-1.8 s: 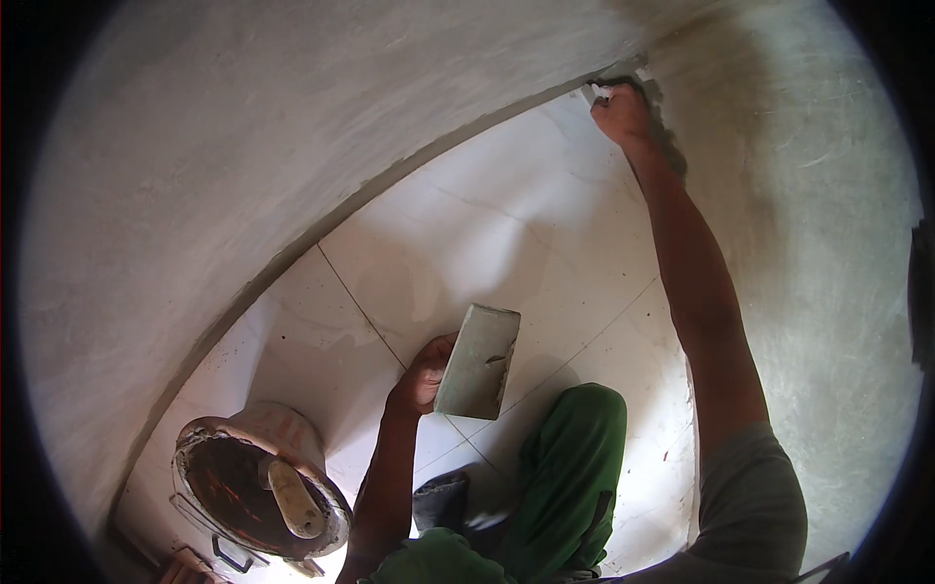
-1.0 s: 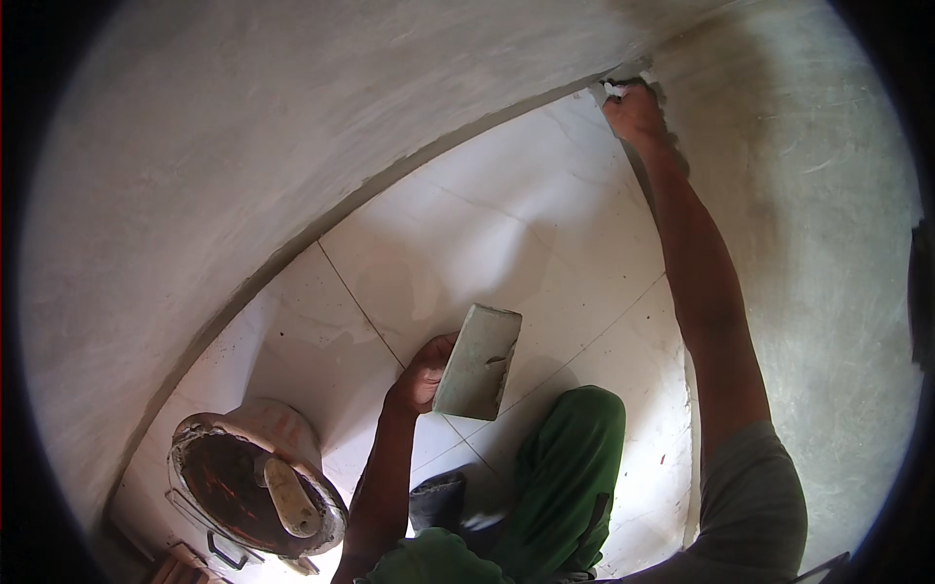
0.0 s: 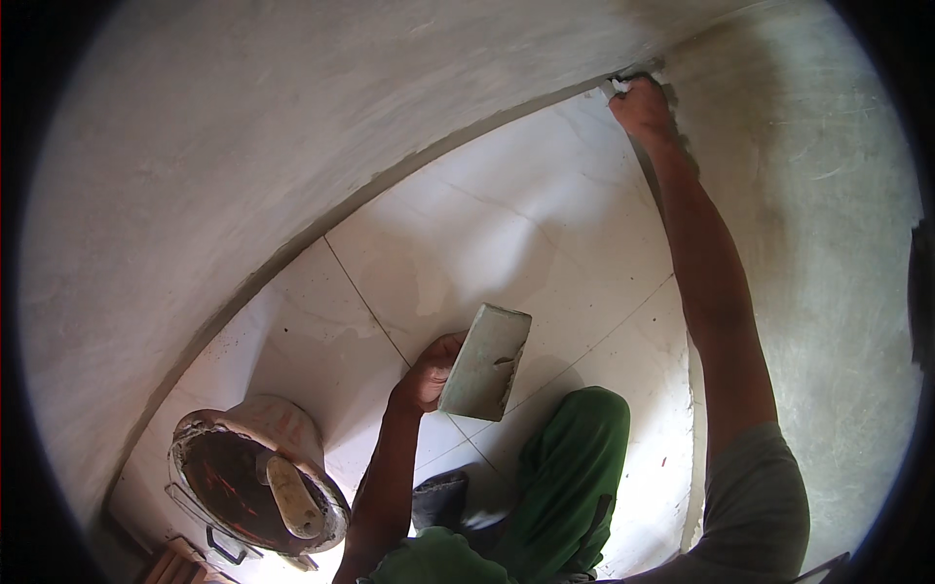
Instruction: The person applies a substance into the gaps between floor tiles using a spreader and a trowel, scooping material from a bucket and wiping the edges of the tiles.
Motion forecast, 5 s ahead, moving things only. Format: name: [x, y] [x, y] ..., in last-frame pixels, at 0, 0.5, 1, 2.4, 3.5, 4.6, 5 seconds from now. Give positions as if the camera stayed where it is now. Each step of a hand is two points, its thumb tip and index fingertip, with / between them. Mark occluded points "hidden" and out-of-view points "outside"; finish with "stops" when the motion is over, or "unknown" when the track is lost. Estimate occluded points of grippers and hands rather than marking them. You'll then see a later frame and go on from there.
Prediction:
rectangular cement-coated float: [485, 362] [486, 361] [466, 342] [444, 359] [467, 338] [453, 355] [457, 356]
small metal putty scraper: [612, 86] [620, 85] [577, 297] [591, 101] [547, 400] [587, 101] [595, 85]
left hand: [465, 370]/[490, 345] [466, 365]/[492, 345] [446, 341]/[470, 326] [420, 338]/[447, 328] [447, 346]/[466, 316] [421, 344]/[453, 328] [425, 346]/[459, 330]
right hand: [619, 99]/[624, 87] [628, 97]/[636, 89] [604, 291]/[593, 282] [619, 94]/[619, 94] [577, 408]/[560, 401] [613, 92]/[613, 95] [617, 69]/[615, 74]

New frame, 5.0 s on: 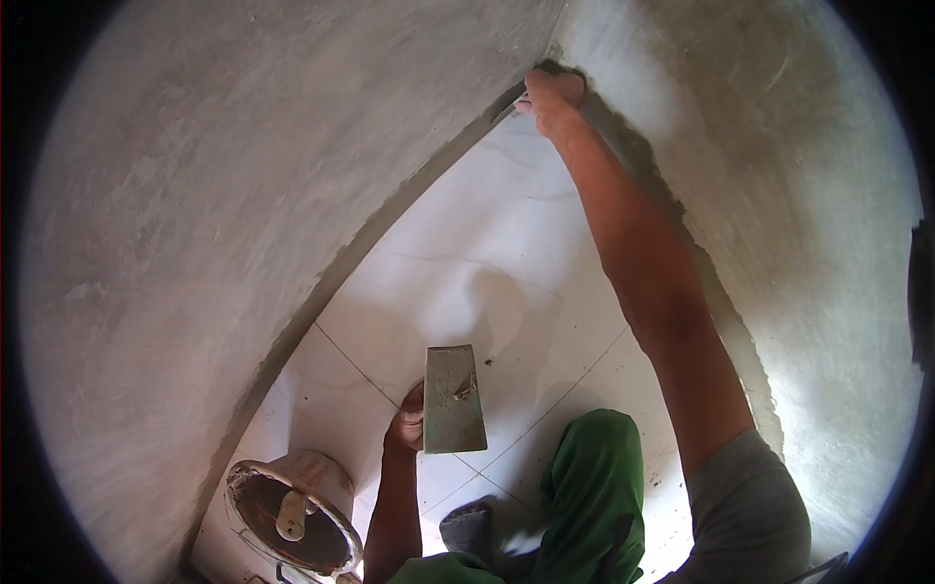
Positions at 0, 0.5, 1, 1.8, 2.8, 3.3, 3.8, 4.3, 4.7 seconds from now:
rectangular cement-coated float: [453, 400] [450, 402] [455, 402] [446, 389] [422, 378] [433, 385] stops
small metal putty scraper: [519, 101] [528, 127] [522, 106] [528, 336] [554, 201] [528, 124] [518, 114] [530, 123] [520, 113]
left hand: [416, 397]/[456, 376] [416, 388]/[456, 378] [426, 402]/[458, 380] [414, 388]/[444, 372] [408, 383]/[425, 363] [397, 397]/[430, 365] [412, 396]/[427, 368] stops
right hand: [530, 75]/[535, 80] [552, 116]/[552, 118] [533, 84]/[538, 83] [528, 353]/[526, 344] [582, 202]/[581, 201] [551, 115]/[556, 114] [537, 92]/[545, 92] [548, 107]/[552, 107] [540, 92]/[544, 91]

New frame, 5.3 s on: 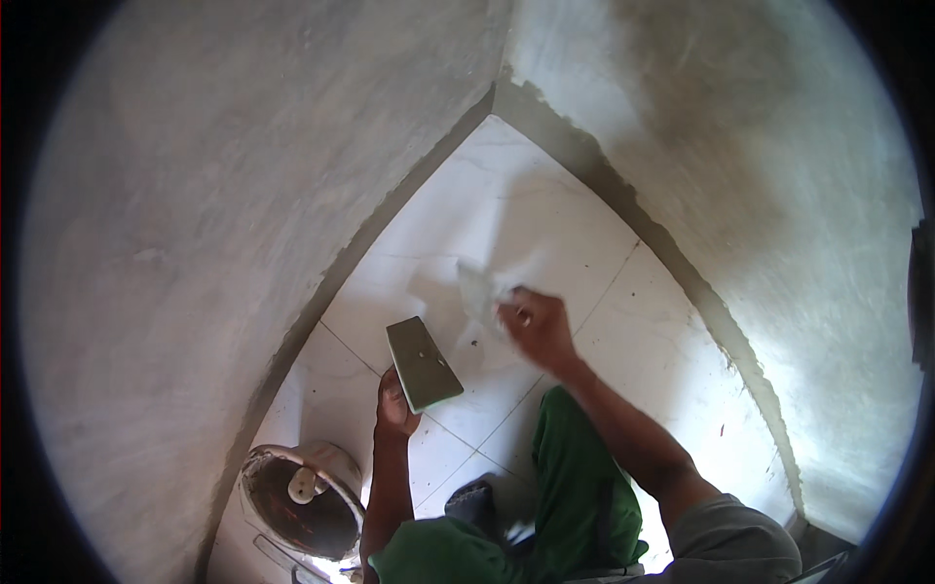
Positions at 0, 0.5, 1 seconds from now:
rectangular cement-coated float: [422, 364] [338, 384] [358, 458]
small metal putty scraper: [482, 296] [504, 418] [538, 481]
left hand: [401, 373]/[421, 356] [305, 405]/[331, 388] [328, 480]/[343, 448]
right hand: [504, 305]/[503, 301] [529, 444]/[523, 438] [552, 501]/[547, 494]

